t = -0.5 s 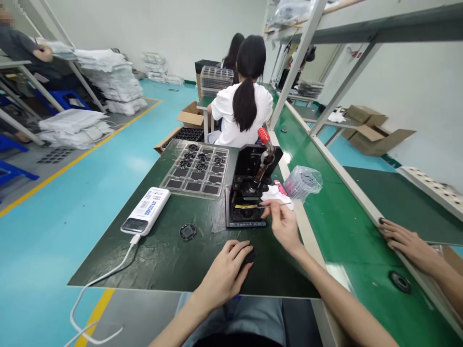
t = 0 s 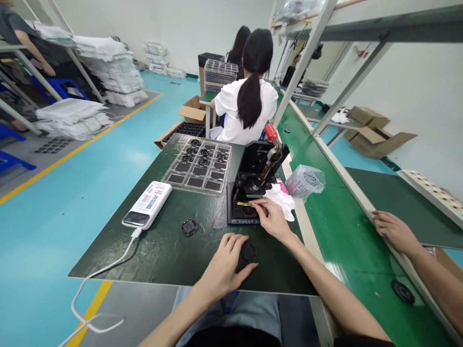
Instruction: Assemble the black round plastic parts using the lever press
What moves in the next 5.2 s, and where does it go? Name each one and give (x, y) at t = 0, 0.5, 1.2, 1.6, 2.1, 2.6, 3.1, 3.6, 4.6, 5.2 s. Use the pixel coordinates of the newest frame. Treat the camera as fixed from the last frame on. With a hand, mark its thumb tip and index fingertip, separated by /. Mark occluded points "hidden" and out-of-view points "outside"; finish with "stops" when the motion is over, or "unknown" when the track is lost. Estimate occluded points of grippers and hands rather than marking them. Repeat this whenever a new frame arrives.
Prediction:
thin metal stick: (259, 203) (272, 239) (268, 236) (268, 237) (264, 237) (260, 238) (255, 238) (252, 238) (359, 239) (325, 166)
black round plastic part: (247, 253) (250, 250) (250, 247) (251, 247) (249, 249) (249, 249) (250, 248) (249, 248) (251, 248) (247, 210)
left hand: (253, 263)/(253, 241) (248, 260)/(253, 241) (248, 258)/(251, 240) (249, 257)/(251, 241) (247, 258)/(250, 242) (248, 258)/(247, 239) (249, 258)/(243, 238) (249, 258)/(243, 238) (249, 255)/(240, 240) (247, 218)/(239, 204)
right hand: (256, 203)/(251, 206) (262, 243)/(261, 248) (258, 239)/(252, 242) (258, 240)/(253, 243) (253, 239)/(252, 247) (272, 240)/(260, 230) (266, 239)/(255, 235) (262, 242)/(253, 234) (327, 224)/(319, 217) (272, 122)/(268, 140)

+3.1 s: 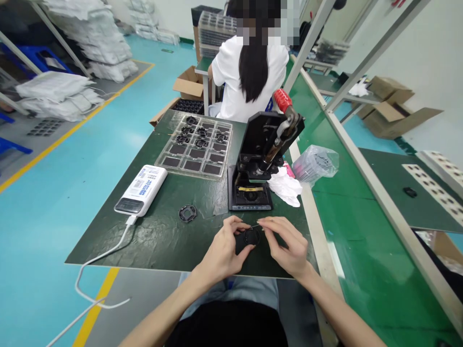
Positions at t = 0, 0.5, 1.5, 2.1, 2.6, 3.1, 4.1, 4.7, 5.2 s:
red-handled press lever: (282, 100) (282, 100) (282, 100) (282, 98) (300, 83) (291, 173) (283, 99) stops
thin metal stick: (257, 227) (253, 226) (388, 236) (356, 143) (329, 66) (311, 211) hidden hidden (362, 212)
black round plastic part: (250, 236) (250, 236) (251, 235) (248, 195) (252, 195) (252, 195) (253, 191) (411, 218) (398, 218)
black round plastic part: hidden hidden hidden hidden hidden hidden (203, 136) (233, 198) (250, 235)
left hand: (249, 245)/(244, 226) (249, 245)/(244, 225) (250, 242)/(240, 228) (248, 204)/(240, 189) (248, 204)/(241, 186) (248, 207)/(232, 193) (214, 139)/(203, 139) (235, 200)/(229, 193) (252, 241)/(251, 225)
right hand: (268, 228)/(256, 225) (264, 230)/(255, 223) (346, 216)/(337, 208) (284, 84)/(276, 111) (293, 67)/(284, 84) (287, 171)/(295, 165) (245, 193)/(259, 192) (396, 202)/(423, 225) (358, 210)/(339, 207)

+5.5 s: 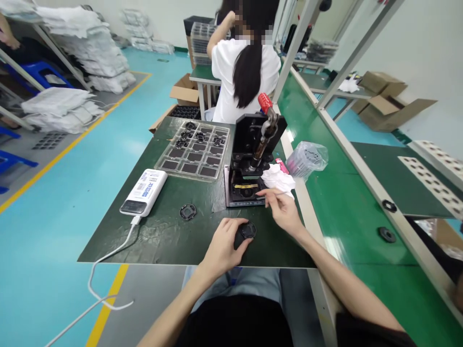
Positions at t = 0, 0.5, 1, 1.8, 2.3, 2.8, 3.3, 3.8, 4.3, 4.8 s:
thin metal stick: (275, 194) (255, 183) (264, 216) (272, 216) (277, 216) (273, 209) (257, 220) (260, 221) (263, 221) (253, 220)
left hand: (248, 237)/(249, 224) (246, 239)/(248, 225) (246, 239)/(245, 221) (244, 239)/(243, 221) stops
right hand: (267, 193)/(255, 196) (251, 183)/(245, 188) (255, 217)/(252, 222) (249, 222)/(245, 227) (275, 218)/(263, 203) (264, 213)/(257, 216) (252, 221)/(245, 224) (248, 218)/(245, 228) (272, 224)/(260, 209) (264, 221)/(254, 214)

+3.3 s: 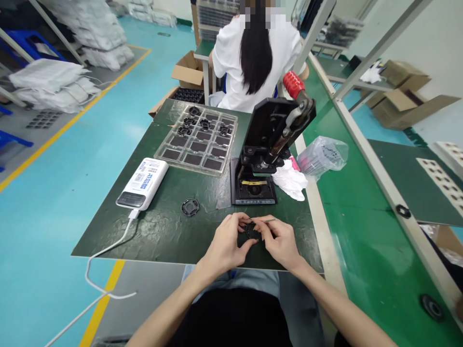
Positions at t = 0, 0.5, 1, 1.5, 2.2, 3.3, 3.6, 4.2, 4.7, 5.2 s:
red-handled press lever: (293, 85) (293, 85) (293, 85) (293, 85) (293, 85) (293, 85) (293, 85) (297, 78) (308, 166) (293, 83)
thin metal stick: (265, 222) (269, 223) (275, 225) (263, 222) (261, 222) (376, 214) (407, 190) hidden hidden hidden
black round plastic part: (251, 231) (249, 233) (253, 230) (254, 231) (254, 231) (254, 231) (257, 198) (257, 189) stops
left hand: (251, 239)/(249, 221) (250, 239)/(247, 220) (253, 240)/(247, 221) (253, 240)/(247, 221) (254, 240)/(247, 221) (254, 239)/(248, 222) (256, 207)/(250, 189) (255, 199)/(243, 180) (254, 199)/(234, 191) (252, 198)/(236, 191)
right hand: (260, 222)/(252, 224) (256, 219)/(252, 229) (283, 228)/(274, 213) (274, 224)/(265, 217) (271, 224)/(263, 219) (349, 210)/(340, 206) (386, 184)/(367, 175) (299, 44)/(295, 91) (298, 156)/(301, 144) (313, 144)/(304, 164)

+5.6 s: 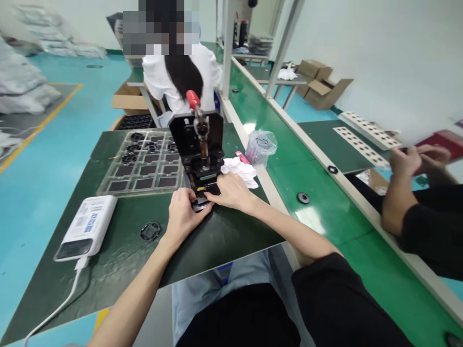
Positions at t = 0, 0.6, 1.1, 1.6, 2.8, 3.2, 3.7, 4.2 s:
thin metal stick: hidden hidden (282, 214) (234, 196) (226, 222) (218, 225) (207, 229) (201, 230)
black round plastic part: (211, 191) (300, 180) (300, 180) (300, 180) hidden hidden hidden hidden
black round plastic part: (303, 199) (309, 204) (271, 210) (207, 238) (204, 239) stops
left hand: (208, 202)/(193, 202) (210, 202)/(199, 203) (210, 215)/(211, 214) (217, 241)/(221, 226) (217, 245)/(212, 228) (217, 245)/(210, 231) (219, 246)/(209, 228) (218, 245)/(208, 226)
right hand: (205, 192)/(219, 188) (301, 187)/(315, 189) (272, 213)/(271, 210) (229, 198)/(220, 202) (218, 227)/(215, 232) (216, 224)/(214, 232) (222, 226)/(203, 221) (217, 232)/(198, 229)

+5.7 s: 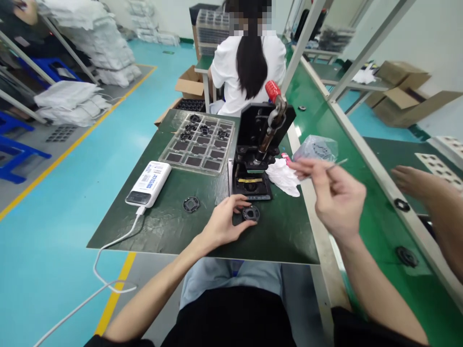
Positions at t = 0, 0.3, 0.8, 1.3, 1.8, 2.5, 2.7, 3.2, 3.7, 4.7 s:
red-handled press lever: (273, 92) (273, 92) (273, 92) (273, 92) (273, 92) (273, 92) (273, 92) (273, 92) (273, 92) (279, 156)
thin metal stick: (327, 169) (289, 205) (262, 215) (293, 209) (347, 200) (263, 212) (261, 213) (255, 214) (378, 81) (291, 177)
black round plastic part: (250, 214) (252, 225) (249, 225) (248, 224) (253, 225) (249, 224) (249, 224) (247, 225) (251, 217) (251, 187)
left hand: (253, 220)/(248, 198) (254, 234)/(253, 212) (254, 234)/(250, 211) (254, 233)/(249, 213) (255, 233)/(248, 216) (255, 235)/(248, 217) (255, 233)/(248, 217) (253, 233)/(247, 218) (254, 223)/(245, 206) (250, 197)/(229, 180)
right hand: (318, 163)/(302, 156) (280, 204)/(272, 211) (258, 214)/(250, 218) (255, 215)/(246, 217) (332, 190)/(313, 187) (257, 212)/(257, 225) (256, 213)/(253, 223) (253, 214)/(248, 224) (359, 81)/(339, 68) (270, 163)/(275, 153)

